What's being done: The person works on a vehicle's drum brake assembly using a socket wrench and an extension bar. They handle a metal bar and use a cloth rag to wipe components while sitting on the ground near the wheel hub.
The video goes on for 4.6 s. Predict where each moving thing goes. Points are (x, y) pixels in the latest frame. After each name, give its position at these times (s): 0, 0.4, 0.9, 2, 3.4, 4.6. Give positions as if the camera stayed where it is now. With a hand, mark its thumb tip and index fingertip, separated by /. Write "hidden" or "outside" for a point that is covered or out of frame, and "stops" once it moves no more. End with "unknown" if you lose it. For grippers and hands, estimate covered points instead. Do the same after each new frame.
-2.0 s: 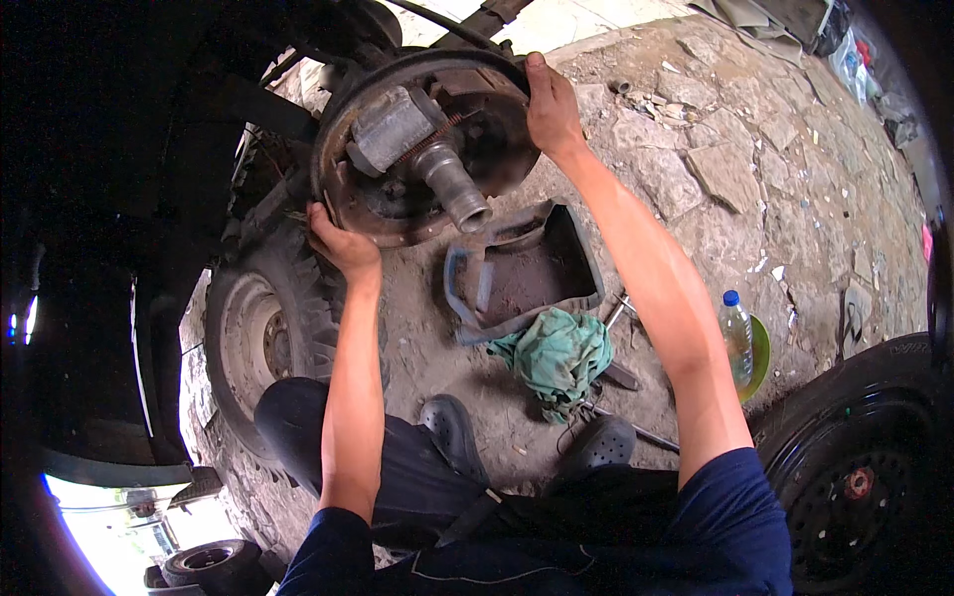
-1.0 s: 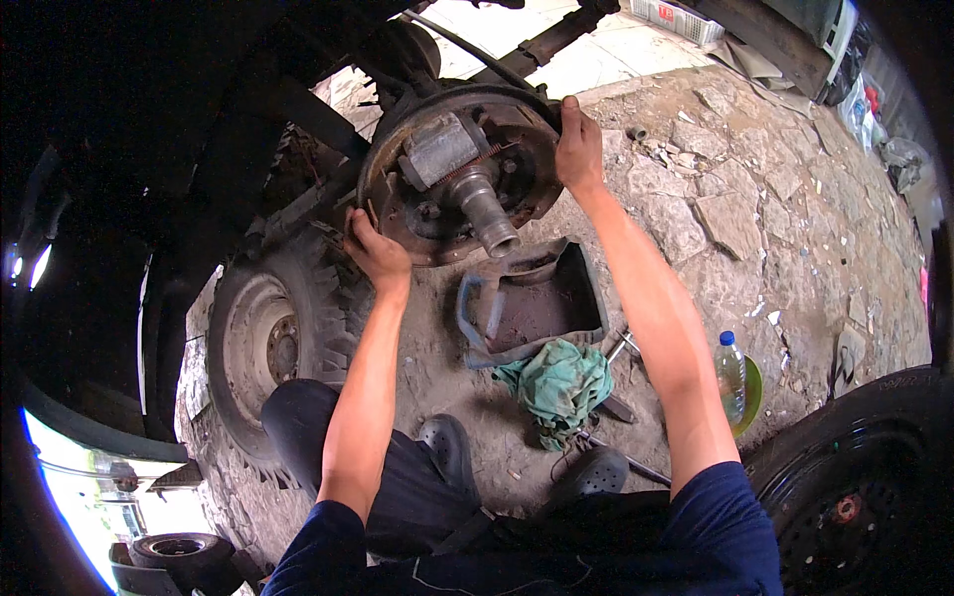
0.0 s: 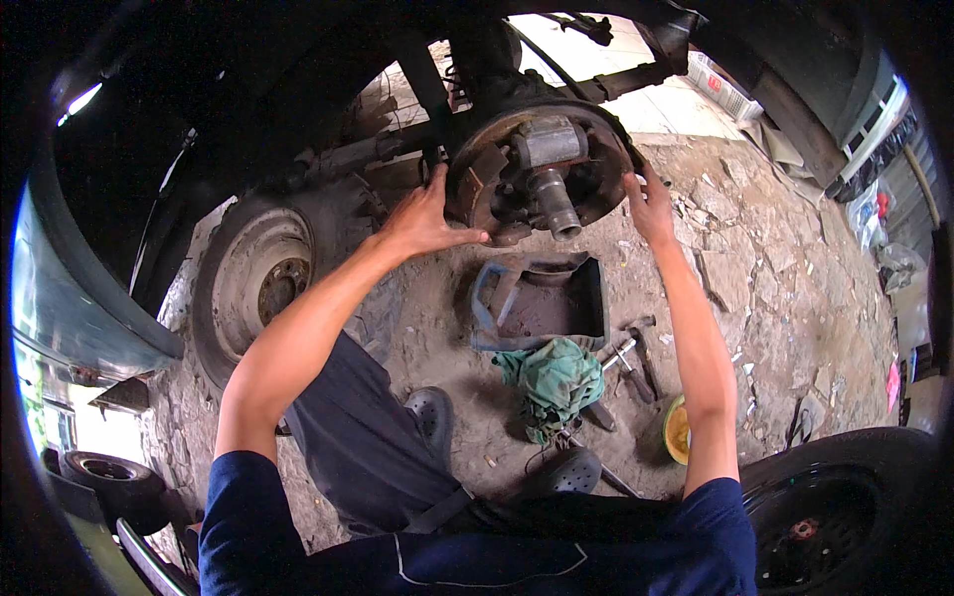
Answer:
left hand: (488, 242)/(435, 165) (480, 239)/(437, 170) (483, 240)/(436, 168) (482, 241)/(440, 166) (481, 224)/(440, 173) (468, 218)/(433, 166)

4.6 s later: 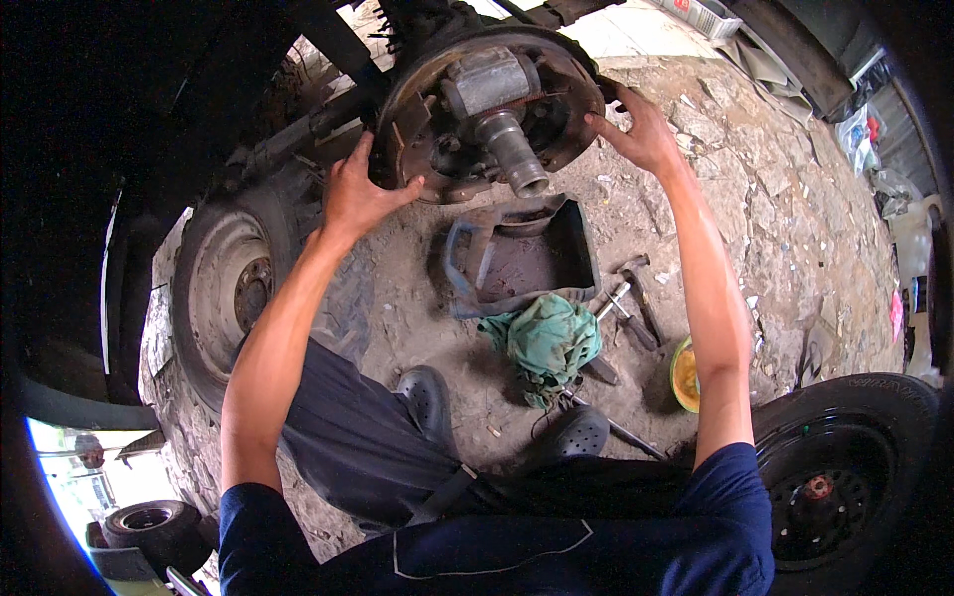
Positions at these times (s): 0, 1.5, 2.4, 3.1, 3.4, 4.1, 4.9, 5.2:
left hand: (418, 184)/(368, 134) (419, 188)/(366, 136) (416, 185)/(364, 137) (426, 196)/(362, 133) (426, 189)/(361, 121) (417, 176)/(367, 99) (424, 180)/(365, 111) (434, 187)/(366, 107)
right hand: (589, 119)/(615, 86) (587, 121)/(601, 85) (586, 120)/(599, 87) (585, 129)/(601, 104) (582, 142)/(599, 117) (580, 133)/(587, 129) (576, 145)/(582, 143) (606, 217)/(616, 220)

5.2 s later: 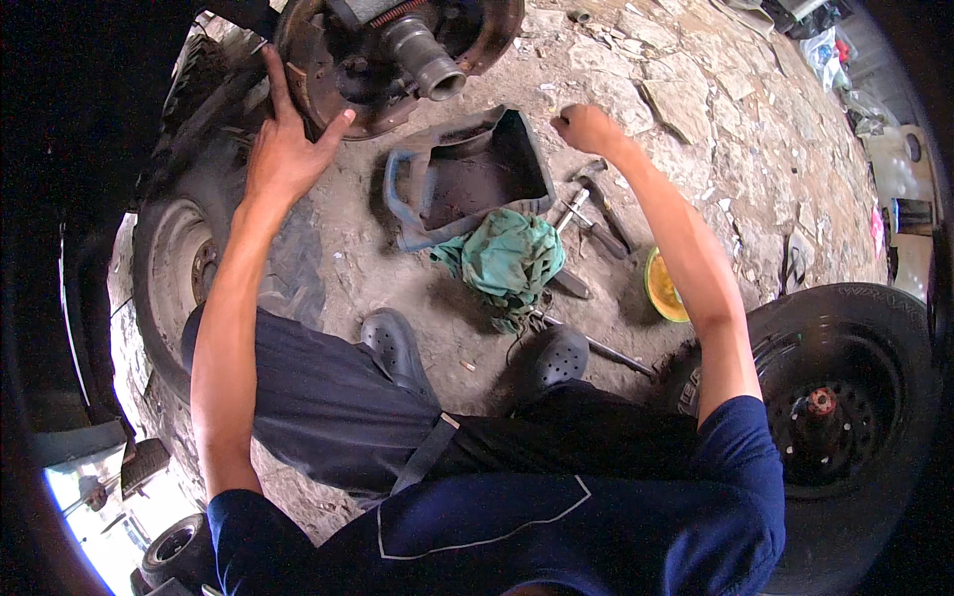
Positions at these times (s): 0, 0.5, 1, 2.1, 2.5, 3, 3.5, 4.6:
chrome socket wrench with long bar: (569, 213) (569, 213) (569, 217) (531, 243) (513, 301) (539, 254) (553, 243) (538, 211)
green cloth rag: (507, 261) (507, 261) (499, 253) (460, 303) (455, 302) (459, 309) stops
wire brush: (571, 283) (571, 283) (571, 283) (489, 295) (490, 289) (491, 279) (534, 266) (543, 263)
left hand: (346, 112)/(260, 50) (440, 248)/(406, 212) (499, 286)/(518, 250) (457, 333)/(434, 316) (452, 328)/(432, 314) (410, 330)/(410, 323) (414, 333)/(410, 325) (466, 346)/(476, 321)
right hand: (554, 123)/(566, 126) (568, 246)/(572, 242) (516, 243)/(527, 242) (513, 259)/(539, 263) (523, 308)/(522, 301) (534, 281)/(549, 271) (555, 274)/(574, 260) (529, 230)/(549, 228)

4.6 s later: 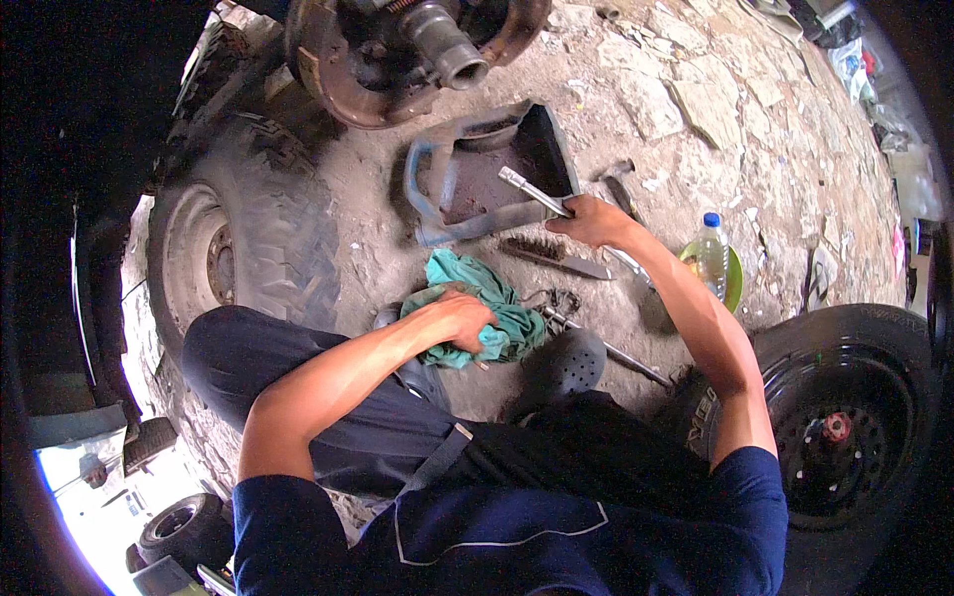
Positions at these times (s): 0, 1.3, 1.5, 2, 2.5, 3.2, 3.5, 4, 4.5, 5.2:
chrome socket wrench with long bar: (562, 210) (440, 177) (449, 170) (468, 157) (475, 138) (460, 146) (456, 137) (475, 141) (471, 161) (463, 141)
left hand: (480, 346)/(492, 320) (414, 81)/(431, 99) (422, 77)/(438, 96) (428, 58)/(440, 79) (420, 37)/(432, 42) (398, 31)/(416, 31) (398, 28)/(412, 33) (413, 51)/(457, 40) (412, 40)/(449, 36) (409, 44)/(430, 37)
right hand: (551, 230)/(572, 228) (456, 256)/(459, 242) (466, 235)/(457, 223) (482, 216)/(477, 220) (493, 195)/(499, 215) (458, 185)/(475, 206) (462, 225)/(478, 184) (502, 157)/(493, 211) (484, 240)/(523, 213) (477, 223)/(519, 198)

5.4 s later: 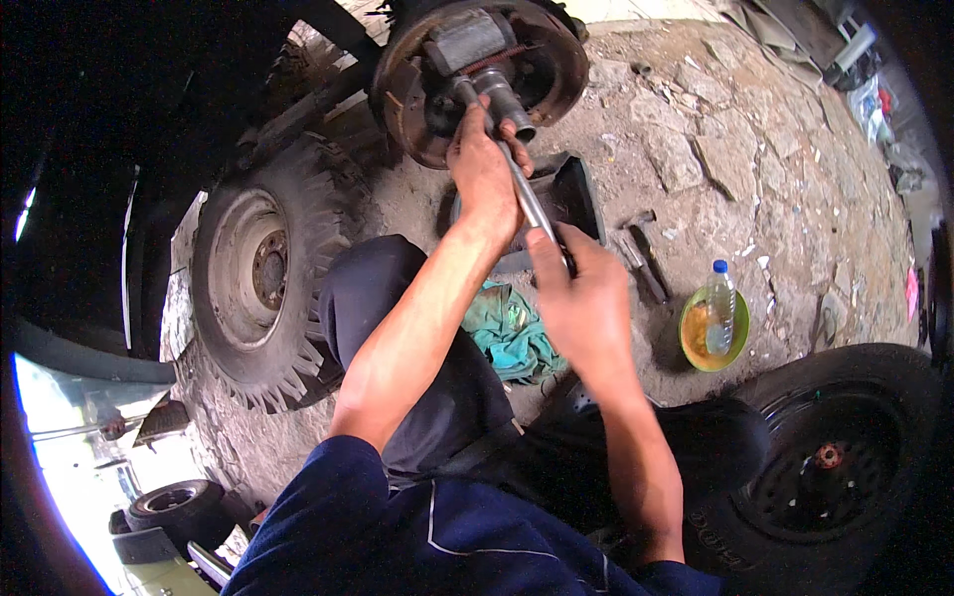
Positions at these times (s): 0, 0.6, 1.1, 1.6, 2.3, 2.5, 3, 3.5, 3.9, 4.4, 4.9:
left hand: (474, 107)/(489, 101) (481, 104)/(497, 96) (485, 101)/(497, 95) (484, 102)/(497, 100) (481, 108)/(495, 99) (475, 109)/(495, 104) (481, 109)/(505, 113) stops
right hand: (540, 236)/(540, 240) (546, 228)/(542, 246) (553, 221)/(539, 240) (562, 221)/(553, 242) (540, 233)/(559, 232) (535, 235)/(558, 241) (542, 229)/(556, 238) (542, 237)/(550, 254) (539, 241)/(567, 237) stops

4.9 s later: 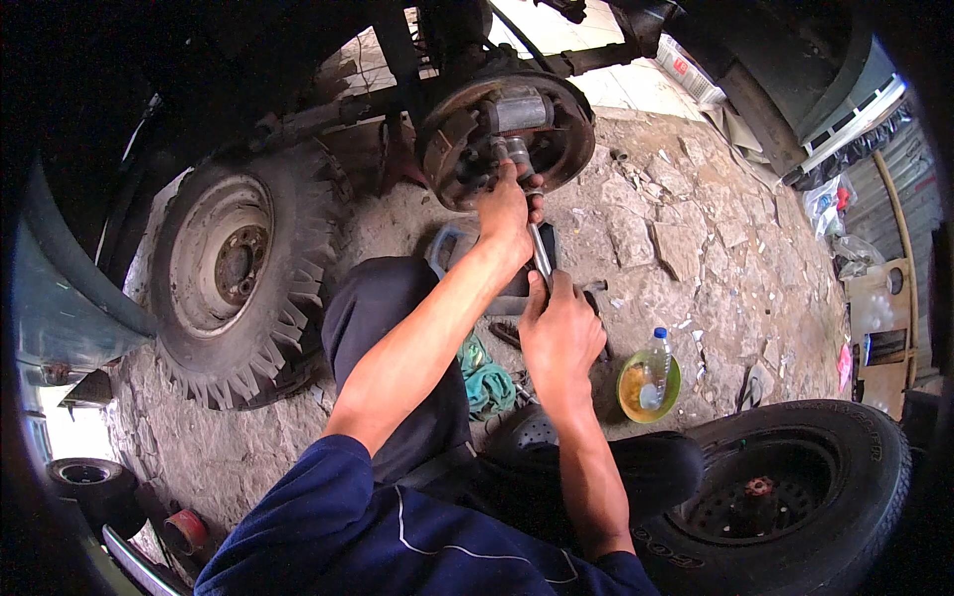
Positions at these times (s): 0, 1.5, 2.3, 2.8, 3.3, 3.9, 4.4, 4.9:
right hand: (538, 278)/(556, 289) (532, 280)/(555, 277) (528, 282)/(541, 297) (521, 286)/(549, 282) (532, 278)/(544, 278) (540, 273)/(535, 284) (553, 267)/(528, 286) (542, 271)/(523, 297)

